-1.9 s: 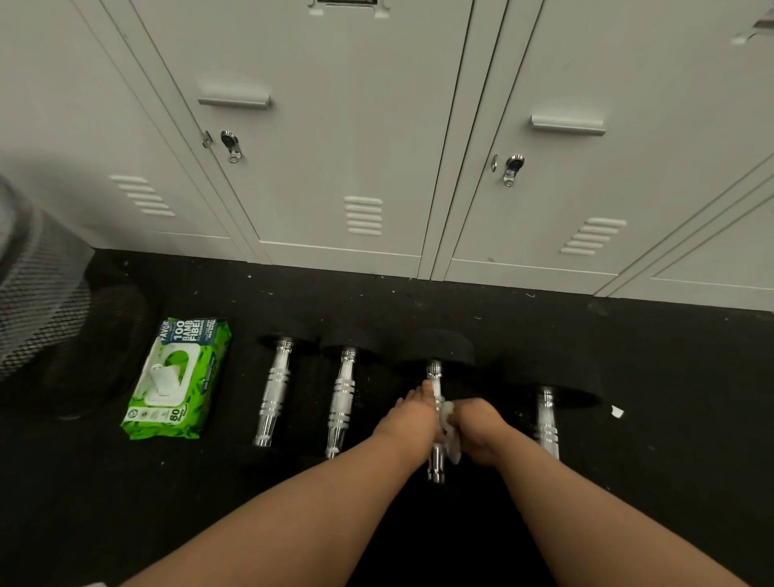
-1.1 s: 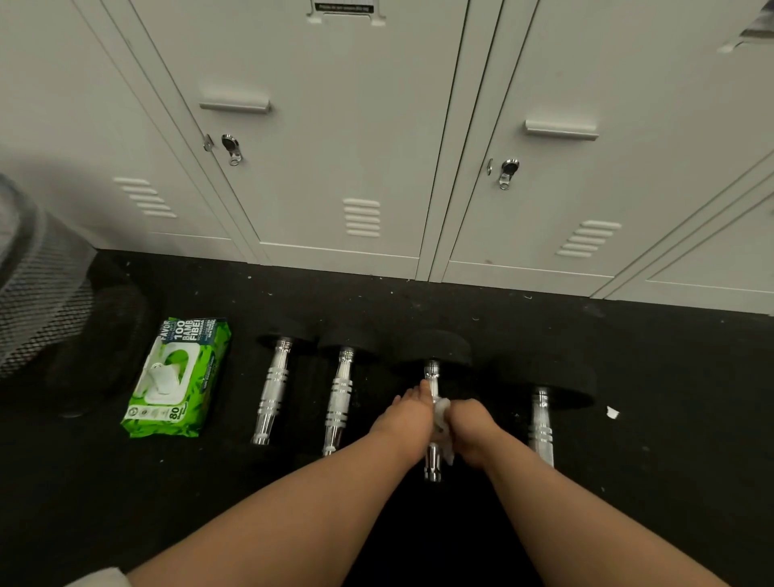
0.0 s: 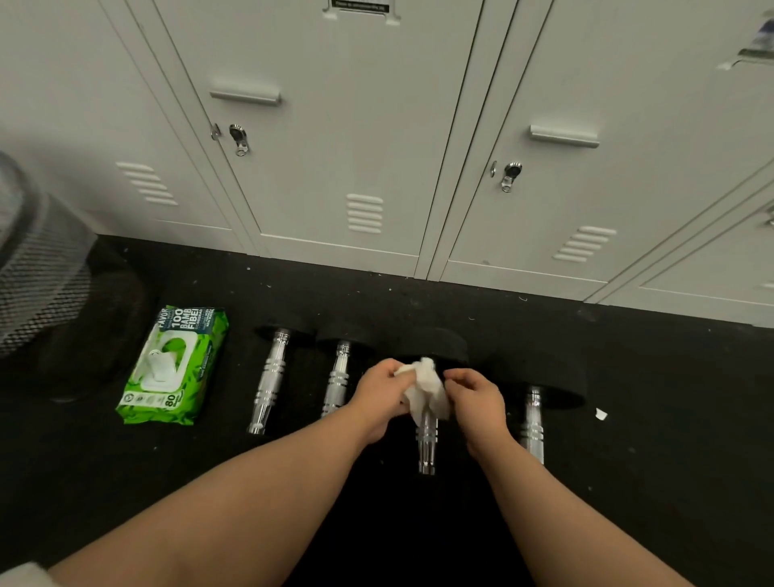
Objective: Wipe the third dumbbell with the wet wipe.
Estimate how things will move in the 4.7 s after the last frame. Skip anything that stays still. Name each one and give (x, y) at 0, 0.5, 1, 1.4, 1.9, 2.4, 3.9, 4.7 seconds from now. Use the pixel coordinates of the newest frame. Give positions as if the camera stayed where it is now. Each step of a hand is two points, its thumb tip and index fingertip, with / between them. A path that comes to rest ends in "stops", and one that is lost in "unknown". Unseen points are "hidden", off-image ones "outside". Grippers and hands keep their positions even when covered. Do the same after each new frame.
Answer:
white wet wipe: (424, 389) (408, 413) (408, 431) (405, 425) (407, 429) (425, 406) (423, 399) (439, 421)
left hand: (417, 376)/(416, 379) (408, 394)/(414, 399) (414, 419)/(425, 422) (415, 422)/(428, 414) (417, 409)/(430, 412) (428, 428)/(436, 418) (420, 435)/(440, 413) (436, 395)/(431, 379)
right hand: (447, 385)/(441, 374) (439, 406)/(424, 366) (431, 419)/(424, 369) (413, 426)/(420, 370) (417, 430)/(421, 368) (428, 435)/(428, 368) (430, 443)/(420, 404) (437, 429)/(429, 437)

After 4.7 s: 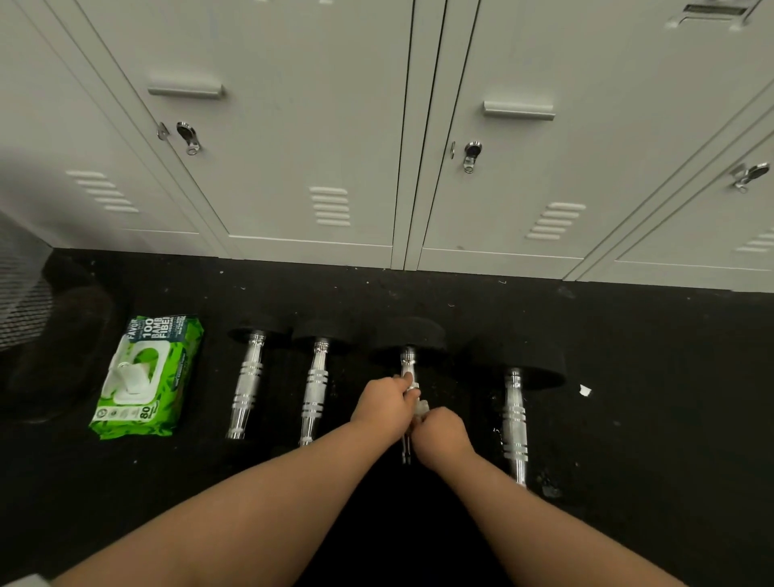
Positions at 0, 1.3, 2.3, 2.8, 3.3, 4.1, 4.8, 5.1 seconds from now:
white wet wipe: (421, 410) (415, 409) (415, 416) (417, 400) (411, 401) (408, 405) (401, 435) (389, 438)
left hand: (416, 385)/(411, 370) (402, 396)/(408, 366) (406, 388)/(405, 377) (406, 386)/(413, 367) (417, 404)/(412, 384) (401, 398)/(404, 401) (385, 403)/(409, 419) (379, 428)/(395, 429)
right hand: (419, 419)/(412, 428) (411, 446)/(402, 438) (363, 442)/(397, 408) (373, 436)/(400, 394) (424, 402)/(409, 370) (433, 396)/(400, 366) (424, 395)/(397, 368) (430, 402)/(394, 368)

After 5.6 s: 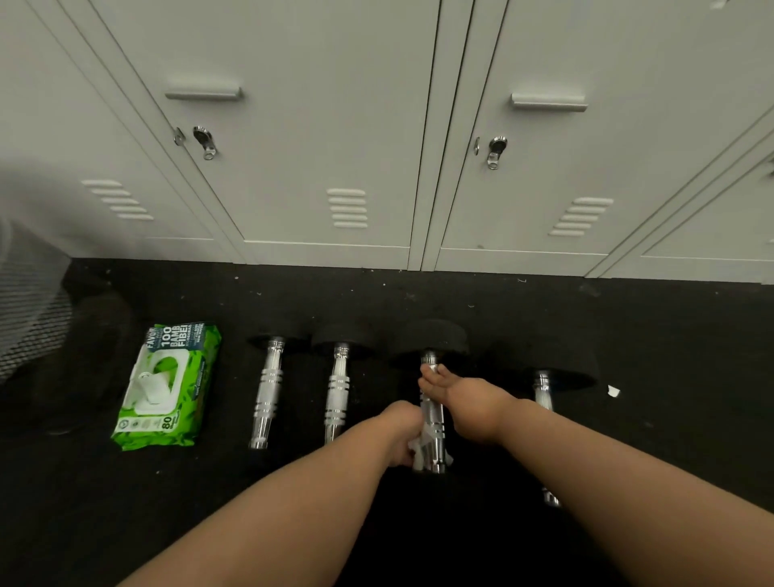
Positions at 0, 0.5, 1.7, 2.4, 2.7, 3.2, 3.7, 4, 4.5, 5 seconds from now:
white wet wipe: (423, 449) (428, 446) (453, 452) (445, 456) (442, 457) (437, 459) (430, 461) (439, 451) stops
left hand: (420, 419)/(441, 431) (419, 411)/(435, 416) (437, 421)/(431, 431) (435, 400)/(432, 394) (434, 408)/(426, 398) (433, 402)/(422, 398) (419, 416)/(429, 384) (424, 416)/(444, 376) (419, 405)/(443, 376) (421, 413)/(443, 379)
right hand: (459, 406)/(417, 372) (453, 407)/(415, 370) (459, 413)/(446, 409) (436, 446)/(439, 444) (445, 437)/(456, 429) (433, 430)/(456, 412) (422, 446)/(434, 423) (443, 446)/(453, 451) (444, 443)/(444, 448) (443, 443)/(451, 437)

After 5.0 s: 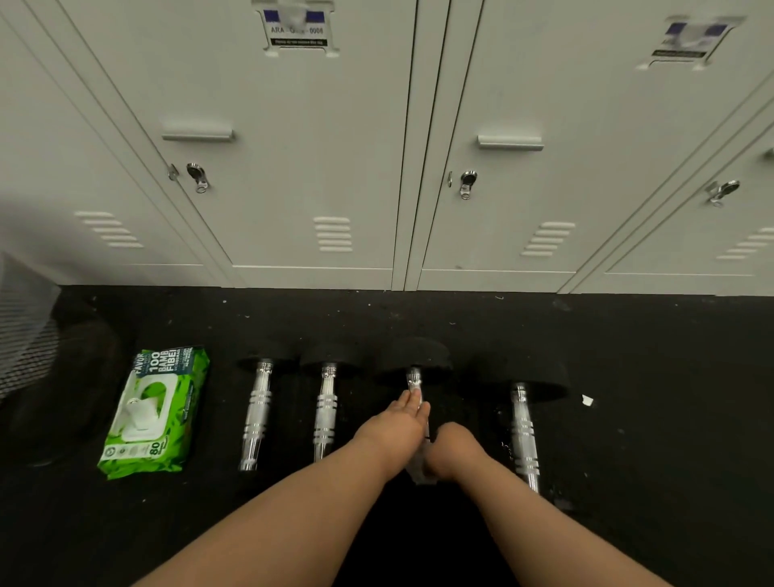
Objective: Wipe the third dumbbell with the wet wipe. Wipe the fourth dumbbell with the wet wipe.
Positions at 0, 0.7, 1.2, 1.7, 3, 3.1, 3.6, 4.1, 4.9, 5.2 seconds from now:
white wet wipe: (421, 466) (419, 466) (412, 468) (519, 417) (520, 406) (522, 405) (519, 409) (527, 405) (512, 406) (525, 408)
left hand: (407, 428)/(428, 395) (406, 430)/(426, 394) (404, 435)/(424, 396) (426, 438)/(426, 395) (521, 458)/(516, 446) (522, 461)/(516, 431) (518, 458)/(514, 421) (517, 470)/(513, 432) (519, 473)/(517, 425) (517, 466)/(517, 429)
right hand: (429, 456)/(437, 451) (422, 450)/(447, 411) (412, 457)/(437, 409) (530, 427)/(523, 394) (517, 404)/(510, 417) (513, 403)/(506, 413) (528, 409)/(514, 406) (531, 407)/(524, 414) (509, 403)/(505, 407) (521, 414)/(514, 407)

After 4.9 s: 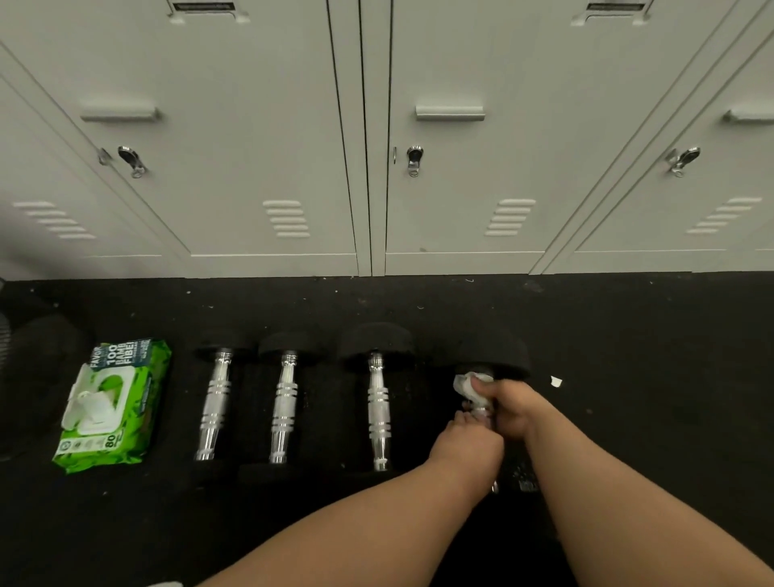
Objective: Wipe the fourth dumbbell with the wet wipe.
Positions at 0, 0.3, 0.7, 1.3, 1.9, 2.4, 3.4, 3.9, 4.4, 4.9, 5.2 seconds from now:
white wet wipe: (473, 389) (485, 391) (488, 389) (485, 416) (450, 399) (461, 417) (464, 440) (463, 431) (480, 401) (493, 418) (476, 429)
left hand: (475, 455)/(476, 408) (473, 448)/(476, 411) (473, 450)/(479, 418) (488, 455)/(485, 429) (438, 387)/(433, 394) (470, 414)/(480, 418) (473, 432)/(493, 437) (463, 415)/(477, 420) (479, 415)/(482, 417) (487, 438)/(499, 421) (465, 429)/(484, 424)
right hand: (469, 385)/(466, 390) (481, 396)/(475, 390) (483, 382)/(485, 396) (491, 423)/(486, 438) (478, 428)/(482, 389) (482, 443)/(482, 387) (483, 433)/(486, 386) (488, 429)/(487, 385) (493, 426)/(484, 389) (523, 421)/(506, 409) (489, 432)/(475, 416)

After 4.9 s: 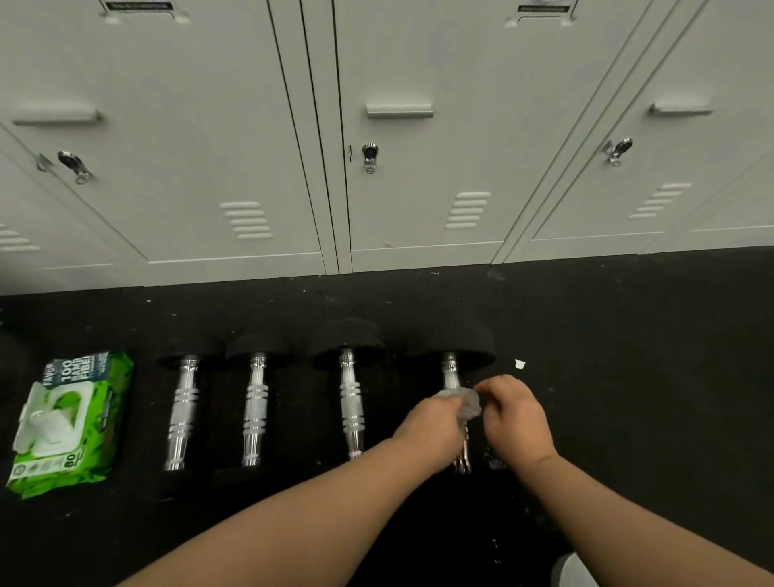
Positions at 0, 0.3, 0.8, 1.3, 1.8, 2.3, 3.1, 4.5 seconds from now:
white wet wipe: (462, 403) (447, 415) (446, 424) (461, 405) (443, 450) (466, 456) (443, 452) (455, 452)
left hand: (457, 423)/(468, 406) (436, 416)/(454, 410) (440, 407)/(461, 374) (442, 408)/(459, 374) (440, 399)/(455, 372) (443, 398)/(450, 375) (443, 399)/(452, 377) (436, 402)/(447, 384)
right hand: (489, 403)/(473, 394) (458, 416)/(445, 403) (450, 435)/(443, 422) (470, 403)/(461, 402) (457, 443)/(442, 437) (468, 447)/(464, 443) (468, 442)/(458, 436) (502, 463)/(467, 457)

